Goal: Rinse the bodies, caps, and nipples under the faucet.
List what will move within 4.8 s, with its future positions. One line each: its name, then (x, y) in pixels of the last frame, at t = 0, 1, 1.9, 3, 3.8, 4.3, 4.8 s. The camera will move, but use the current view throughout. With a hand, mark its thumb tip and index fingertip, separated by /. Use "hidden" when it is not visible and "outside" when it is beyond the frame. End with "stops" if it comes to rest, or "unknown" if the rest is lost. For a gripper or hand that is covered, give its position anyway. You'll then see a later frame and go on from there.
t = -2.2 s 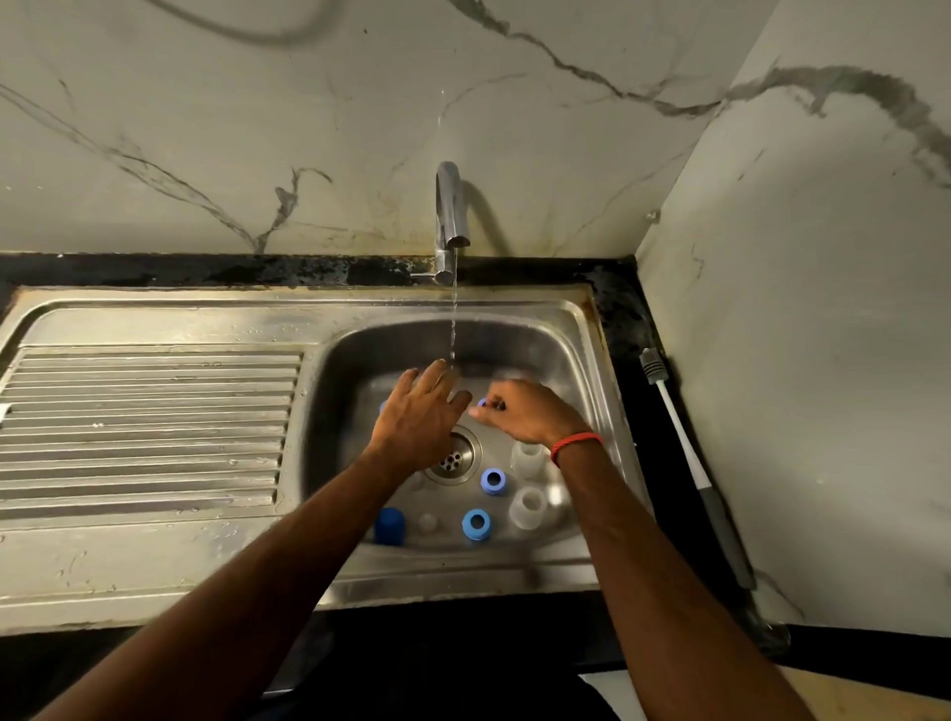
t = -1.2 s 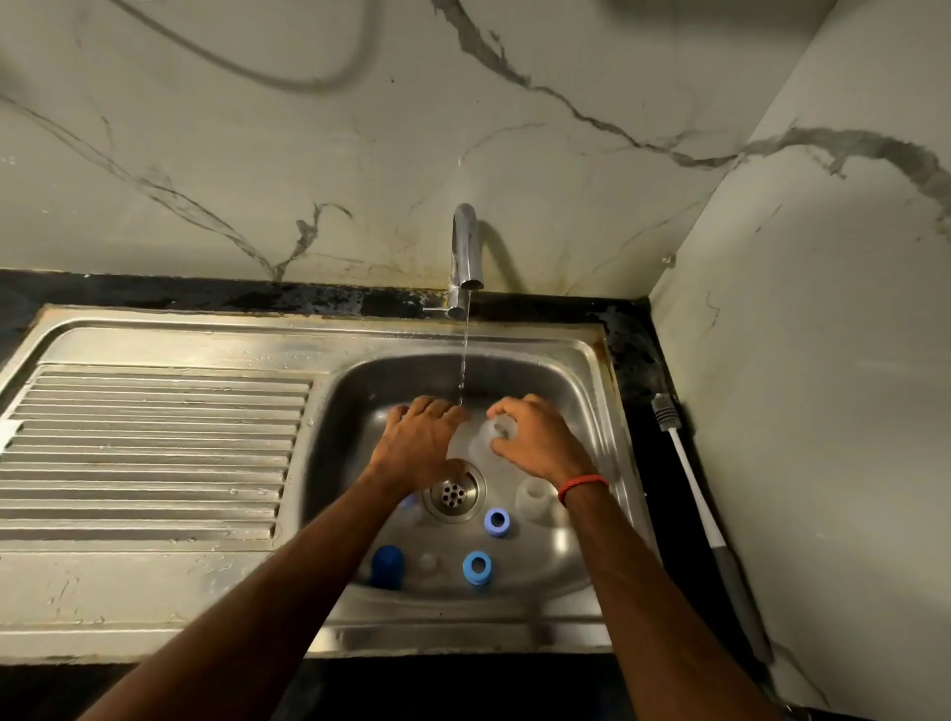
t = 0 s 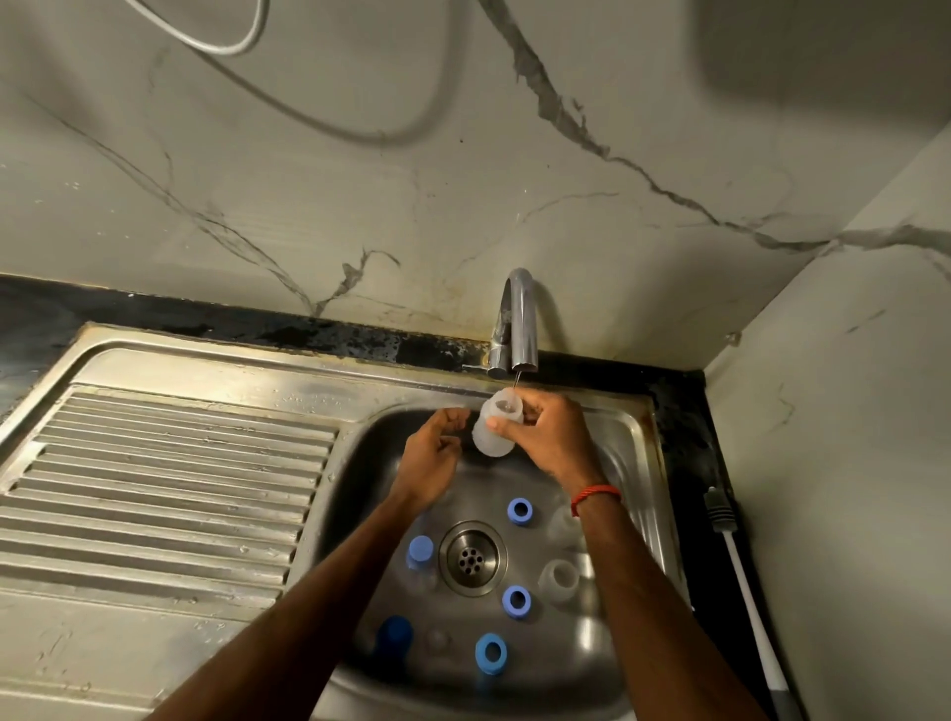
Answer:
clear baby bottle body: (498, 422) (487, 434) (494, 421) (507, 420) (478, 424) (496, 410) (508, 421)
left hand: (454, 446)/(466, 418) (479, 389)/(500, 426) (484, 388)/(507, 435) (467, 399)/(485, 419) (481, 397)/(510, 405) (476, 383)/(514, 405) (491, 399)/(491, 384)
right hand: (495, 418)/(509, 388) (490, 406)/(489, 396) (495, 391)/(500, 392) (496, 416)/(511, 387) (479, 417)/(470, 392) (477, 409)/(487, 379) (498, 448)/(515, 395)

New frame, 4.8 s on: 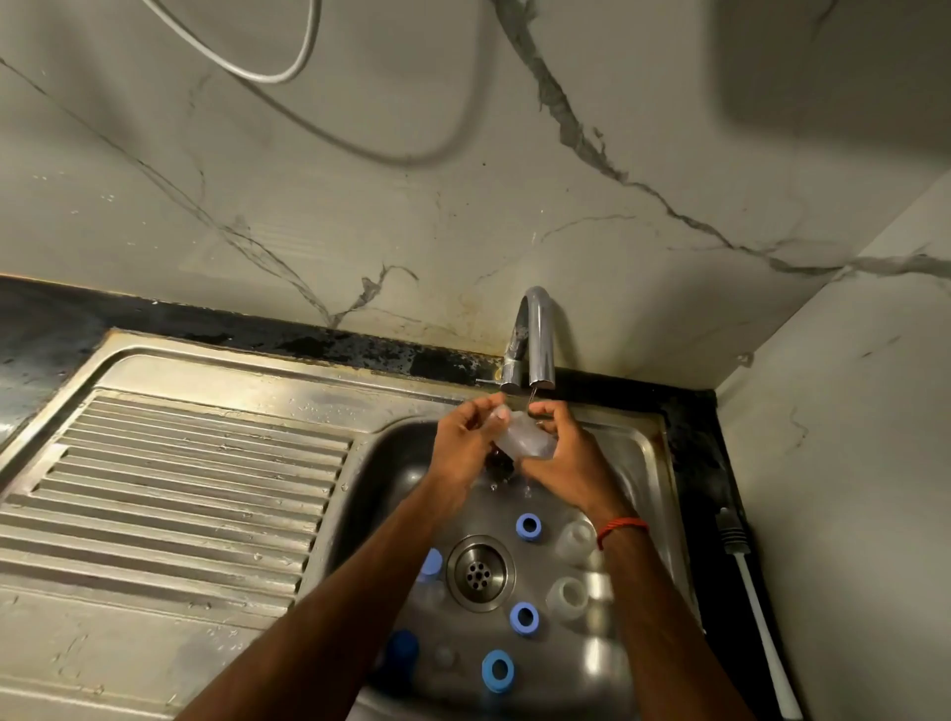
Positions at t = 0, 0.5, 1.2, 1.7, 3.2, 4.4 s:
clear baby bottle body: (523, 437) (529, 435) (518, 425) (507, 435) (481, 462) (79, 524)
left hand: (505, 415)/(505, 400) (480, 412)/(486, 410) (482, 420)/(489, 423) (484, 412)/(511, 427) (458, 464)/(452, 434) outside
right hand: (511, 463)/(528, 411) (503, 452)/(527, 409) (497, 444)/(521, 394) (496, 422)/(508, 401) (463, 492)/(474, 430) (75, 564)/(67, 497)

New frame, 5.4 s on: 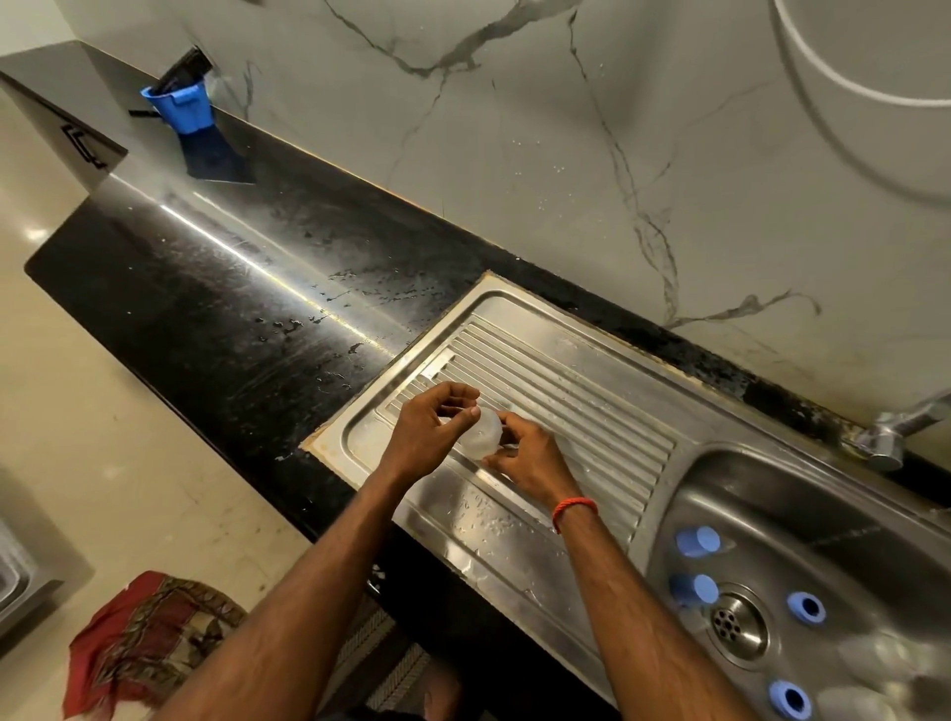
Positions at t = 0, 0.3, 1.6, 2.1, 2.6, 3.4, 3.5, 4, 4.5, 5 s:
clear bottle nipple: (703, 688) (703, 688) (703, 688) (703, 688) (713, 696) (883, 542) (911, 528) (922, 507) (947, 503) outside
left hand: (478, 409)/(477, 396) (471, 406)/(469, 392) (829, 547)/(853, 523) (823, 599)/(834, 576) (807, 586)/(813, 562) (874, 526)/(863, 522) (903, 509)/(898, 523) (909, 503)/(941, 522) (939, 495)/(945, 496) outside
right hand: (478, 461)/(483, 416) (477, 461)/(480, 421) (819, 638)/(820, 631) outside/(761, 711) (734, 700)/(736, 665) (899, 534)/(891, 539) (926, 516)/(916, 523) (919, 504)/(916, 486) outside/(928, 487) outside/(946, 493)

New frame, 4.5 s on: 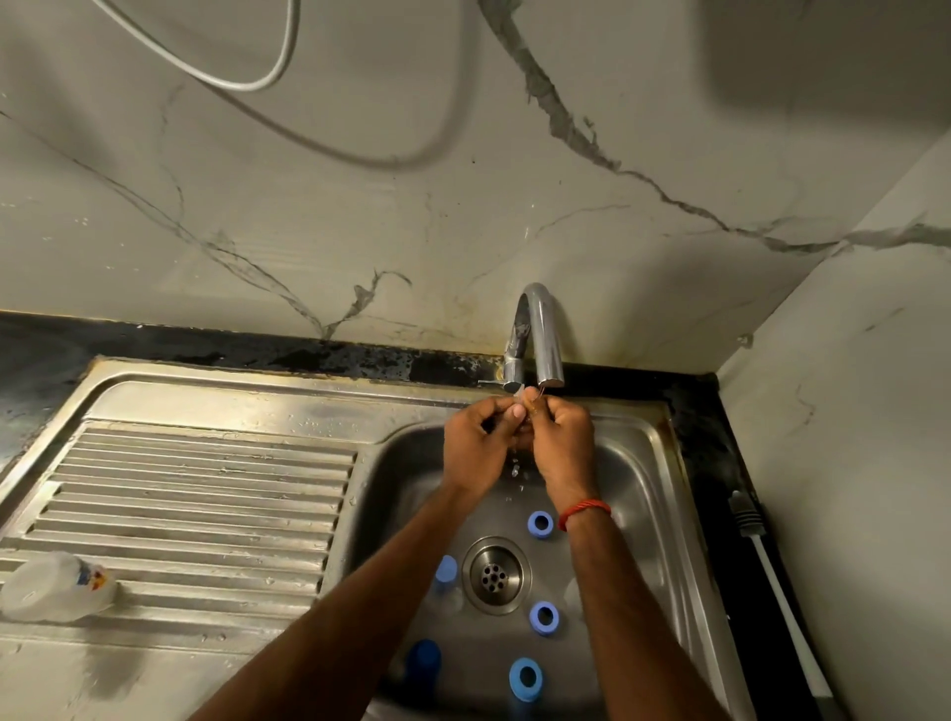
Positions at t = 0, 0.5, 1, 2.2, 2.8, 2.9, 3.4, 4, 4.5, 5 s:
clear bottle nipple: (523, 415) (528, 409) (525, 408) (532, 401) (526, 413) (532, 410) (539, 424) (435, 461) (244, 483) (126, 554)
left hand: (517, 410)/(525, 407) (528, 400)/(538, 419) (502, 396)/(531, 401) (515, 405)/(523, 392) (510, 406)/(518, 397) (515, 405)/(520, 391) (489, 400)/(494, 402) (399, 460)/(403, 461) (162, 472)/(180, 460) (8, 516)/(25, 499)
right hand: (529, 390)/(515, 405) (541, 400)/(524, 405) (526, 402)/(513, 389) (521, 400)/(517, 384) (529, 408)/(521, 387) (520, 414)/(522, 385) (527, 422)/(541, 418) (432, 471)/(425, 444) (224, 493)/(206, 480) (101, 583)/(90, 558)

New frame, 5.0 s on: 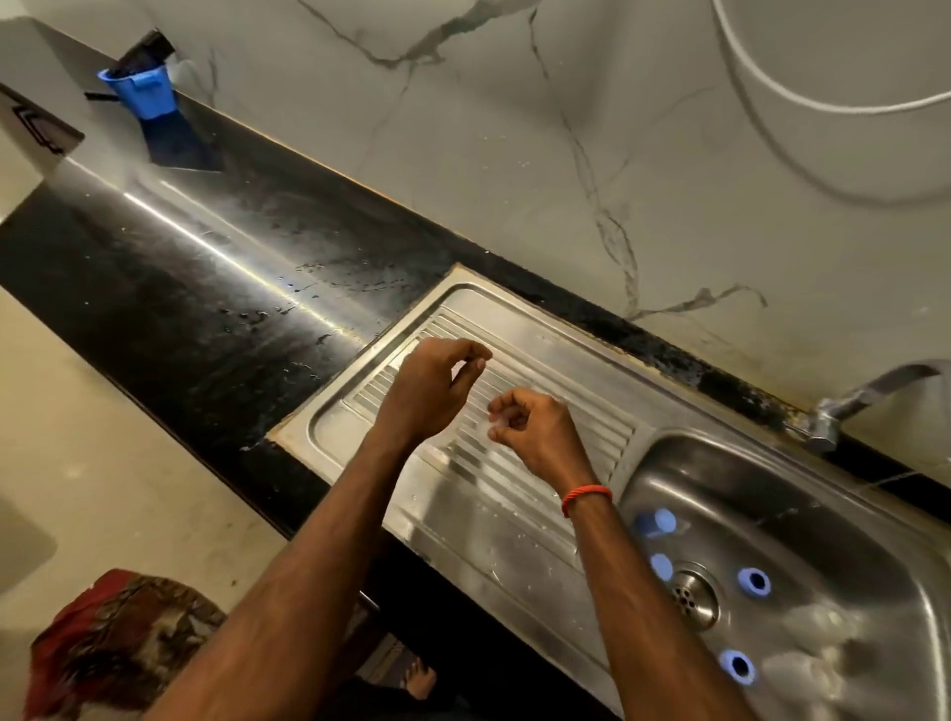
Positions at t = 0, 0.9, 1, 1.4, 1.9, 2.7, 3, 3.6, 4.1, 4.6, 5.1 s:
clear bottle nipple: (502, 421) (469, 457) stops
light blue bottle ring cap: (707, 705) (707, 705) (707, 705) (707, 705) (707, 705) outside (714, 681) (848, 504) (844, 484) (827, 469) (861, 480)
left hand: (481, 360)/(486, 354) (449, 356)/(450, 346) (455, 355)/(456, 344) (578, 366)/(579, 354) (731, 491)/(738, 477) (772, 565)/(758, 546) (779, 565)/(764, 547) (843, 500)/(855, 510) (835, 469)/(858, 484) (821, 454)/(829, 454) (856, 458)/(891, 478)
right hand: (491, 433)/(491, 412) (466, 467)/(468, 422) (470, 465)/(473, 421) (592, 448)/(597, 436) (729, 596)/(733, 593) (696, 718)/(699, 697) (713, 687)/(701, 670) (837, 496)/(837, 485) (831, 475)/(839, 464) (835, 473)/(836, 442) (863, 486)/(864, 459)

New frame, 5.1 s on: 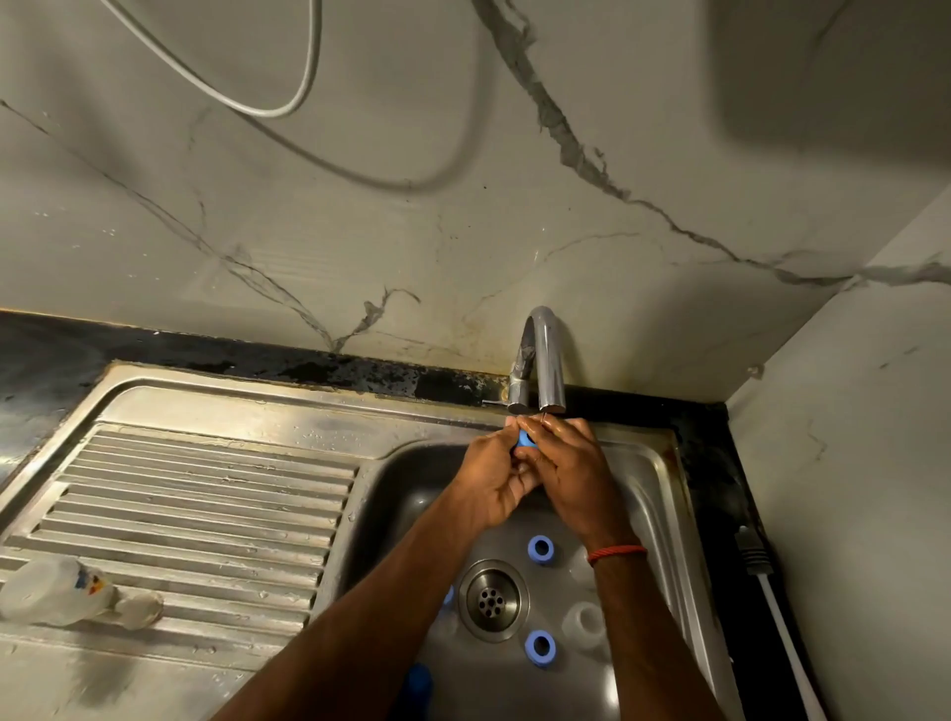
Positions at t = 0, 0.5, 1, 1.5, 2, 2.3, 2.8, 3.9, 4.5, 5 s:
light blue bottle ring cap: (528, 439) (522, 428) (531, 440) (519, 432) (527, 436) (530, 436) (520, 446) (530, 440) (525, 435) (537, 468)
left hand: (514, 421)/(545, 428) (507, 426)/(534, 426) (521, 429)/(538, 438) (499, 423)/(524, 425) (506, 424)/(530, 425) (513, 428)/(527, 430) (481, 431)/(513, 442) (536, 432)/(534, 438) (520, 429)/(538, 446) (504, 459)/(502, 486)
right hand: (526, 446)/(526, 417) (530, 441)/(527, 412) (538, 419)/(537, 414) (515, 435)/(518, 408) (522, 449)/(526, 407) (521, 451)/(530, 410) (517, 458)/(529, 420) (553, 408)/(538, 411) (533, 427)/(520, 414) (519, 467)/(527, 434)

